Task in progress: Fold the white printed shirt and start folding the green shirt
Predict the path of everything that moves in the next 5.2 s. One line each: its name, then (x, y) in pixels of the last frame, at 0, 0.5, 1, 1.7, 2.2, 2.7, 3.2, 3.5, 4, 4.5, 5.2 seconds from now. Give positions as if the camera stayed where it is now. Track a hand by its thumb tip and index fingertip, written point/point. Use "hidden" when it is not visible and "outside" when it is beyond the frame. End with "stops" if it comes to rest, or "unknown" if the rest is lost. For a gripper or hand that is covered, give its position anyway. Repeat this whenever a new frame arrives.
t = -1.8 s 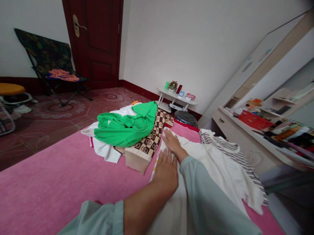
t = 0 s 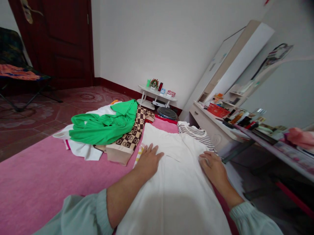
white printed shirt: (174, 180) (175, 181) (175, 184) (166, 206) (167, 210) (169, 218) (157, 194) (157, 184) (155, 175) (158, 175) (161, 176)
left hand: (157, 160)/(164, 154) (157, 159)/(164, 154) (156, 158)/(162, 153) (156, 150)/(157, 139) (156, 153)/(156, 148) (159, 137)/(159, 133) (151, 130)/(154, 125) (150, 136)/(151, 130) (150, 138)/(152, 133) (166, 133)/(168, 129) (168, 135)/(166, 134)

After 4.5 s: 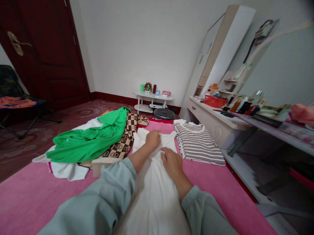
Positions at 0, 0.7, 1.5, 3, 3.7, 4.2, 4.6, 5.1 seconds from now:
white printed shirt: (155, 183) (158, 183) (160, 183) (150, 187) stops
left hand: (159, 135)/(160, 131) (161, 137)/(160, 135) (167, 144)/(169, 143) (141, 140)/(136, 139) (141, 135)/(140, 133) unknown
right hand: (163, 153)/(162, 149) (164, 153)/(162, 149) (174, 151)/(175, 146) (161, 150)/(166, 143) stops

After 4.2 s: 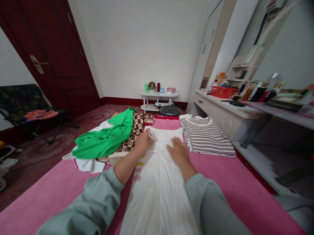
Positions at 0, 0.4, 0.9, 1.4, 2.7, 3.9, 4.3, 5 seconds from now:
white printed shirt: (160, 180) (159, 179) (159, 180) (161, 180) (161, 179) (161, 180) (161, 192) (162, 210)
right hand: (169, 146)/(172, 139) (169, 145)/(172, 139) (169, 145)/(172, 139) (172, 141)/(172, 137) (174, 148)/(169, 146) (165, 147)/(165, 139) (163, 147)/(169, 138) (208, 223)/(190, 205)

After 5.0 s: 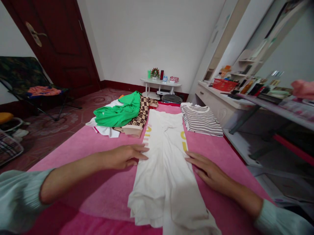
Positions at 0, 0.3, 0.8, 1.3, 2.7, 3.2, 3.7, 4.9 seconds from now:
white printed shirt: (166, 160) (165, 157) (165, 151) (166, 130) (163, 151) (162, 152) (164, 148) (165, 148)
left hand: (135, 162)/(150, 160) (138, 184)/(152, 177) (146, 175)/(153, 179) (156, 126)/(154, 124) (155, 121)/(155, 121) (149, 125)/(147, 125) (150, 119)/(149, 120) (149, 121)/(150, 119)
right hand: (196, 168)/(185, 159) (193, 188)/(181, 180) (193, 183)/(183, 181) (181, 133)/(181, 127) (161, 136)/(159, 137) (175, 127)/(174, 122) (179, 122)/(178, 122) (184, 148)/(188, 155)

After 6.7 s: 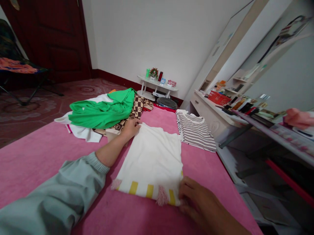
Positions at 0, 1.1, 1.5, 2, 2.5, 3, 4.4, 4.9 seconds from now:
white printed shirt: (154, 163) (165, 167) (162, 168) (154, 164) (155, 163) (155, 164) (154, 163) (165, 150)
left hand: (140, 126)/(141, 123) (158, 181)/(162, 169) (162, 168)/(166, 151) (140, 132)/(142, 124) (145, 127)/(147, 127) (159, 143)/(155, 132) (129, 170)/(118, 175) (133, 180)/(131, 177)
right hand: (187, 207)/(181, 205) (178, 155)/(173, 151) (170, 147)/(173, 141) (175, 143)/(176, 136) (181, 142)/(177, 141) (164, 144)/(169, 136) (161, 153)/(158, 153) unknown

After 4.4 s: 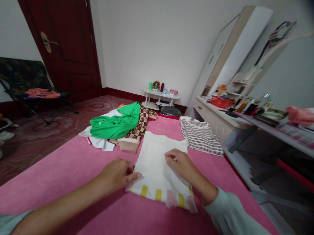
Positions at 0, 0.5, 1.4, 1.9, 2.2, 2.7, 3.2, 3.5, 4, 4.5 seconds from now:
white printed shirt: (161, 166) (170, 155) (160, 170) (160, 170) (161, 169) (174, 174) (173, 169) (175, 168) (208, 125) (201, 133)
left hand: (139, 173)/(130, 179) (144, 182)/(141, 180) outside/(192, 227) (138, 156)/(136, 156) (144, 163)/(141, 154) (181, 155)/(181, 154) (160, 142)/(160, 139) (165, 130)/(164, 127) (166, 140)/(167, 136) (166, 140)/(168, 137)

